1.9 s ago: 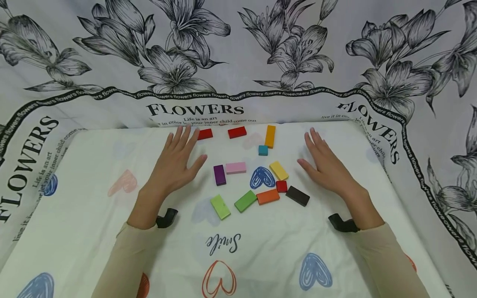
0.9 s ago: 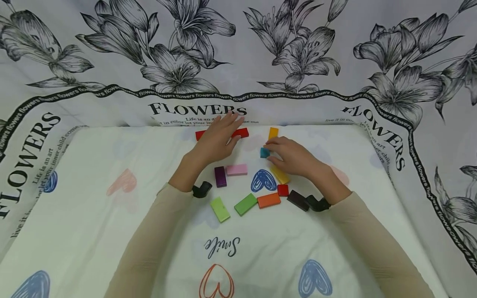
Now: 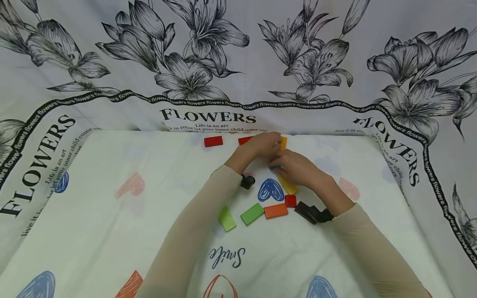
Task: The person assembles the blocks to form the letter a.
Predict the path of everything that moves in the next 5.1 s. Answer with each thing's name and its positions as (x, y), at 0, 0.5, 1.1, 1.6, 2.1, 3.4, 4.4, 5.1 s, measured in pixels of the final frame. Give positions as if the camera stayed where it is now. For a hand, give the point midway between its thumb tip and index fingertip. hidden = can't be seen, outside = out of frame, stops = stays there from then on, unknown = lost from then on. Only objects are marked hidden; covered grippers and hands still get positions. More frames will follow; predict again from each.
left hand: (277, 143) (277, 149) (276, 148) (275, 151) (275, 152) (250, 145) (241, 144) (242, 145)
right hand: (267, 169) (271, 171) (275, 167) (274, 169) (274, 169) (274, 162) stops

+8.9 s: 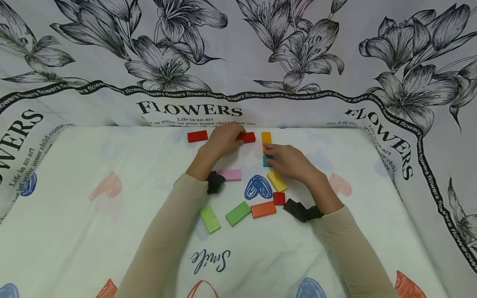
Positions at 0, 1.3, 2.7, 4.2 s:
left hand: (239, 139) (246, 136) (246, 136) (195, 133)

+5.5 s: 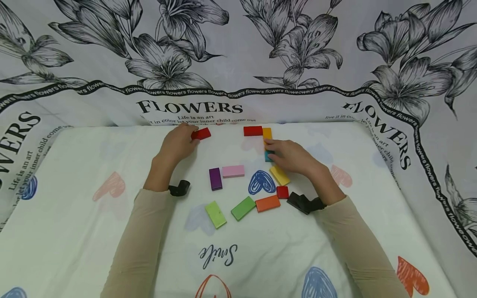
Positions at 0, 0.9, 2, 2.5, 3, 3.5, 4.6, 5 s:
red rectangular block: (201, 134) (202, 135) (231, 131) stops
left hand: (192, 135) (190, 138) (220, 134) (221, 135) (223, 137) stops

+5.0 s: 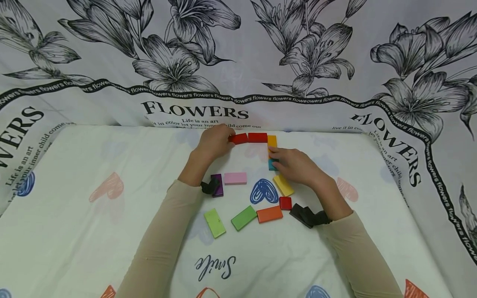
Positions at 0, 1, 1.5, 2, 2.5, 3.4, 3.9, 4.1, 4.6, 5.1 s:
left hand: (229, 141) (232, 136) (238, 136) (246, 140) (251, 145) (263, 169) (265, 170) (267, 173) (268, 179) (277, 187)

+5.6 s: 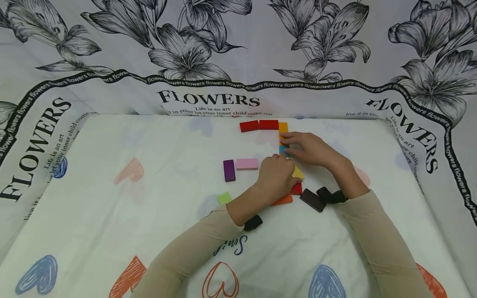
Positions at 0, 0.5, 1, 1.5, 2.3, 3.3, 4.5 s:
light yellow rectangular block: (297, 171) (292, 169) (289, 168) (288, 167) stops
left hand: (289, 178) (285, 176) (282, 173) (282, 172) (281, 172) (262, 164) (236, 168)

